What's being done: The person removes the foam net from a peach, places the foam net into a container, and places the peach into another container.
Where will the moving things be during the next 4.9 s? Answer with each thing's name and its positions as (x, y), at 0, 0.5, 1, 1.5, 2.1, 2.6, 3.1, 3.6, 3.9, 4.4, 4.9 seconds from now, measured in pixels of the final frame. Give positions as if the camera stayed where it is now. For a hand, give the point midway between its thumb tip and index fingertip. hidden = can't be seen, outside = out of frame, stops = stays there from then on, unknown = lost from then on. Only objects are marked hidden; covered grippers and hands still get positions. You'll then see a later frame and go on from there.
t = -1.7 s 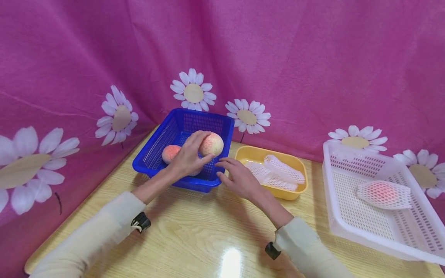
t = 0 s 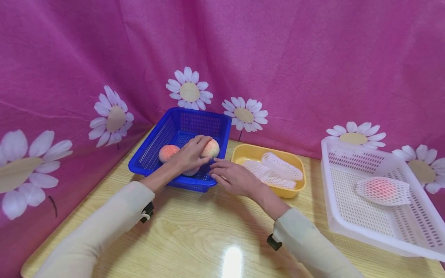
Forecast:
pale yellow-pink peach: (209, 149) (209, 152) (208, 155) (206, 160) stops
left hand: (215, 148) (215, 150) (215, 153) (214, 157) (214, 158) (215, 155) (213, 154) (212, 144) (213, 141) (220, 141) (233, 144)

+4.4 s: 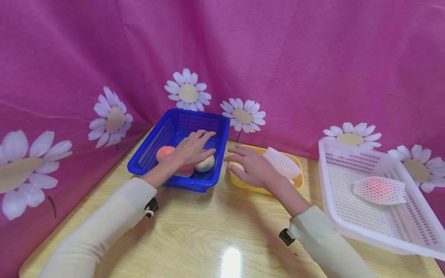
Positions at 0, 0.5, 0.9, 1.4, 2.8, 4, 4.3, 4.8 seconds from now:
left hand: (219, 142) (232, 145) (244, 149) (257, 156) (298, 181) (333, 205) (339, 209) (345, 213)
right hand: (229, 162) (248, 161) (262, 163) (275, 167) (311, 171) (325, 178) (331, 177) (341, 178)

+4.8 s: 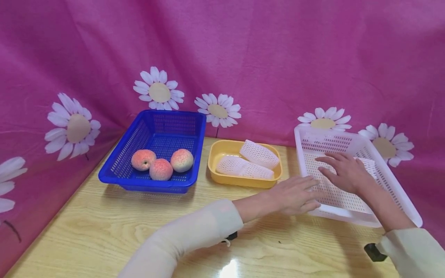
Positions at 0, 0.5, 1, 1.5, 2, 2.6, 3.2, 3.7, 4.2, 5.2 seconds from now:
peach in white foam net: (362, 166) (362, 166) (362, 166) (362, 166) (349, 170) (349, 171) (350, 173) (348, 175) (343, 171) (340, 162)
right hand: (316, 164) (330, 167) (343, 171) (346, 169) (346, 169) (348, 172) (348, 176) (344, 177) (339, 174) (334, 166)

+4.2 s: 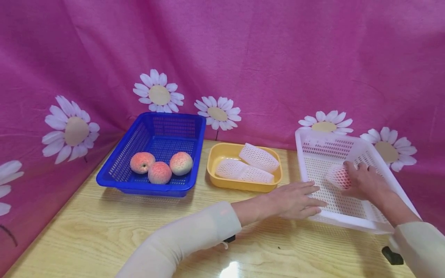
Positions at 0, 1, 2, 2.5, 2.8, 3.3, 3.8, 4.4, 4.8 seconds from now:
peach in white foam net: (343, 177) (340, 168) (327, 162) (319, 159) (312, 158) (300, 158) (295, 162) (284, 167) (277, 173)
right hand: (341, 178) (335, 170) (324, 162) (317, 160) (311, 158) (300, 158) (296, 162) (284, 167) (276, 173)

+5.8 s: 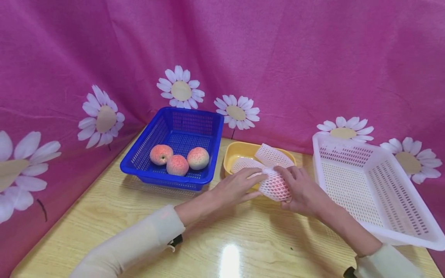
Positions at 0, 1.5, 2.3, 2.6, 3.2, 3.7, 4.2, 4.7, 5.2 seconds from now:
peach in white foam net: (277, 186) (264, 199) (261, 200) (260, 196) stops
left hand: (266, 183) (256, 196) (251, 197) (248, 195) (239, 194) (233, 195) (225, 198) (219, 200) (224, 198)
right hand: (278, 184) (265, 197) (263, 198) (268, 198) (280, 201) (287, 204) (294, 208) (299, 211) (291, 209)

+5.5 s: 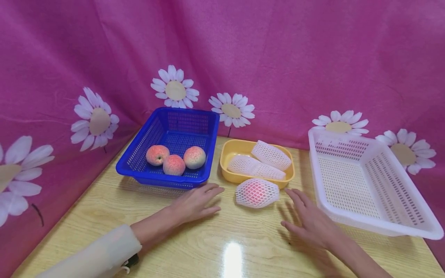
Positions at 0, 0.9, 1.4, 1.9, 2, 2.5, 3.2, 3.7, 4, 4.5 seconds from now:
peach in white foam net: (257, 193) (257, 193) (257, 193) (254, 195) (254, 195) (256, 189) (266, 170) (270, 162) stops
left hand: (225, 196) (237, 192) (242, 192) (244, 191) (245, 191) (250, 180) (253, 164) (253, 158) (253, 158) (255, 162)
right hand: (283, 202) (267, 193) (257, 191) (254, 194) (255, 195) (259, 189) (270, 172) (275, 164) stops

